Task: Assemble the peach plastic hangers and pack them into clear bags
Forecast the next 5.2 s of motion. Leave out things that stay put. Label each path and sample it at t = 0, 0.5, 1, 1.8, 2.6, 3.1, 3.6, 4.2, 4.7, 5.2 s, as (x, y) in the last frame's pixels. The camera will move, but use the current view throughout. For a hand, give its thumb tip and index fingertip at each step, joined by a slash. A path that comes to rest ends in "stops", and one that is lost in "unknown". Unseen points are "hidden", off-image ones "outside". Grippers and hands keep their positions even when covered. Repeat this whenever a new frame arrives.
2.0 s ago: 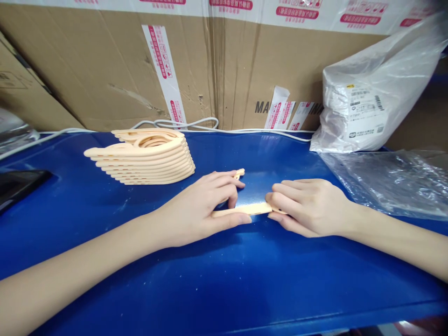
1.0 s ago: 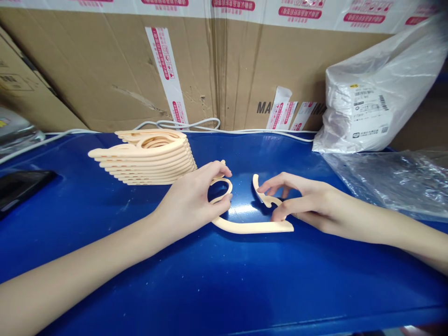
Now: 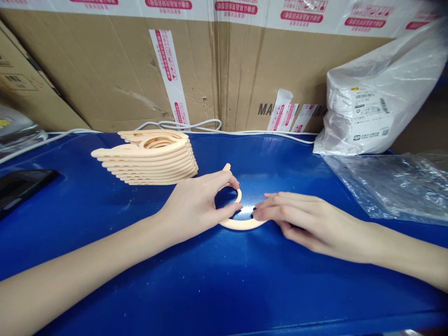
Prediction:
peach plastic folding hanger: (244, 211) (252, 218) (258, 225) (250, 203) (249, 202) (251, 207) (252, 212) (253, 214) (241, 185) (124, 98)
left hand: (238, 202)/(238, 190) (224, 211)/(259, 204) (246, 235)/(265, 203) (251, 231)/(252, 181) (252, 237)/(254, 177) (252, 236)/(255, 181) (253, 244)/(257, 182) (252, 246)/(255, 183) (246, 211)/(244, 158) (112, 103)/(138, 91)
right hand: (281, 224)/(258, 224) (275, 200)/(263, 202) (283, 213)/(258, 211) (276, 202)/(288, 212) (276, 201)/(281, 212) (274, 206)/(289, 215) (276, 211)/(292, 218) (275, 211)/(280, 220) (304, 162)/(279, 191) (276, 197)/(261, 173)

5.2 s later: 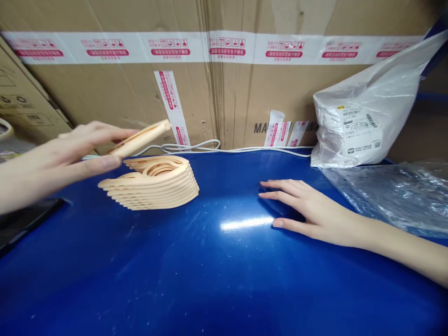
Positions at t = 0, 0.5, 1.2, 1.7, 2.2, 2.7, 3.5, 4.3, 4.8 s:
peach plastic folding hanger: (133, 143) (143, 166) (144, 168) stops
left hand: (124, 153)/(145, 136) (143, 177)/(152, 151) (143, 181)/(151, 153) unknown
right hand: (275, 224)/(259, 198) (272, 226)/(258, 200) (273, 226)/(259, 200) (273, 227)/(259, 201) (272, 228)/(258, 201) (274, 229)/(258, 202) (332, 186)/(347, 177) (343, 182)/(352, 180) (341, 186)/(358, 191)

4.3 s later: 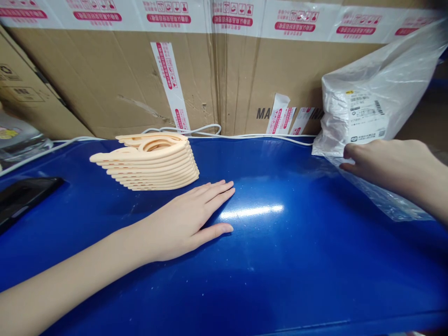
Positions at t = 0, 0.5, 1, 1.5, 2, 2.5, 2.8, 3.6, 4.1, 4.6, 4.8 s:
clear plastic bag: (390, 187) (389, 187) (389, 186) (333, 174) (277, 176) (282, 190) (284, 191) (280, 192) (275, 204) stops
left hand: (233, 229)/(236, 191) (233, 229)/(235, 191) (231, 227)/(235, 191) (237, 218)/(243, 183) (231, 191)/(226, 197) (201, 183)/(206, 198) (218, 190)/(230, 182) (213, 188)/(226, 183) (245, 220)/(235, 196) (247, 242)/(235, 184) (241, 245)/(232, 185)
right hand: (345, 165)/(354, 164) (342, 170)/(358, 174) (337, 149)/(364, 164) (321, 181)/(308, 168) (293, 208)/(270, 199) (336, 250)/(291, 243) (323, 247)/(287, 240) (326, 251)/(285, 251) (298, 200)/(282, 192) (296, 184)/(304, 200) (307, 207)/(315, 215)

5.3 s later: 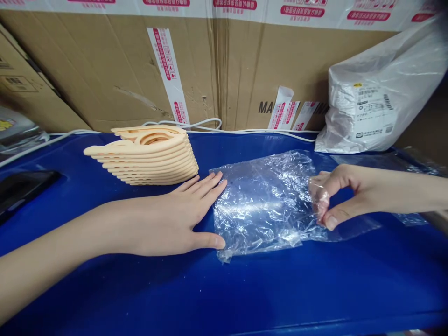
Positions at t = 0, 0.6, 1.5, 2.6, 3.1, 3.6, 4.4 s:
peach plastic folding hanger: (140, 141) (140, 141) (140, 141) (140, 141) (142, 141) (186, 171) (273, 231)
clear plastic bag: (280, 203) (273, 208) (270, 209) (261, 203) stops
left hand: (228, 240)/(224, 182) (218, 242)/(221, 183) (222, 243)/(226, 184) unknown
right hand: (324, 230)/(322, 228) (305, 241)/(265, 212) (285, 225)/(255, 194) (303, 206)/(281, 190) (314, 163)/(304, 163) (315, 163)/(304, 160) (284, 233)/(277, 221)

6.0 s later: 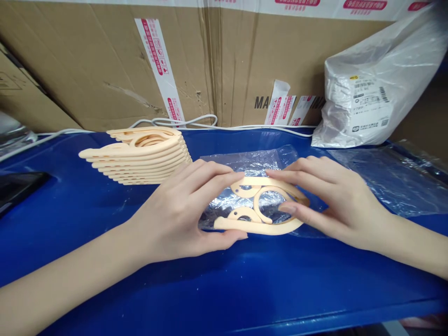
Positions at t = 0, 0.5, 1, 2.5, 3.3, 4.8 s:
peach plastic folding hanger: (261, 204) (265, 198) (267, 201) (266, 201) (287, 217) (270, 191)
left hand: (242, 225)/(247, 180) (242, 224)/(249, 171) (243, 227)/(249, 174) (250, 238)/(255, 173) (234, 203)/(248, 171) (240, 215)/(254, 204)
right hand: (281, 203)/(267, 178) (283, 191)/(293, 210) (283, 199)/(299, 213) (281, 196)/(286, 205) (284, 195)/(275, 196) (282, 180)/(280, 191)

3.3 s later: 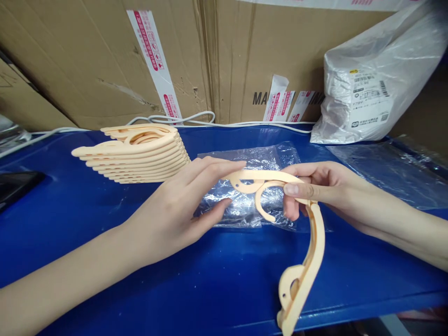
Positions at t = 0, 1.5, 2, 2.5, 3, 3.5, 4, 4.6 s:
peach plastic folding hanger: (283, 215) (267, 188) (256, 187) (252, 187) (250, 191) (256, 192) (325, 155) (288, 172)
clear plastic bag: (259, 188) (259, 188) (259, 188) (259, 188) (259, 188) (259, 188) (252, 197) (257, 197)
left hand: (230, 200)/(244, 167) (236, 213)/(251, 202) (248, 208)/(255, 204) (246, 206)/(251, 203) (257, 190)/(247, 195) (260, 198)/(252, 197) (244, 241)/(254, 210) (268, 299)/(271, 220)
right hand: (281, 192)/(272, 193) (279, 177)/(278, 188) (273, 182)/(262, 177) (257, 226)/(255, 161) (254, 226)/(250, 163) (259, 225)/(254, 166) (329, 170)/(310, 135) (293, 189)/(281, 160)

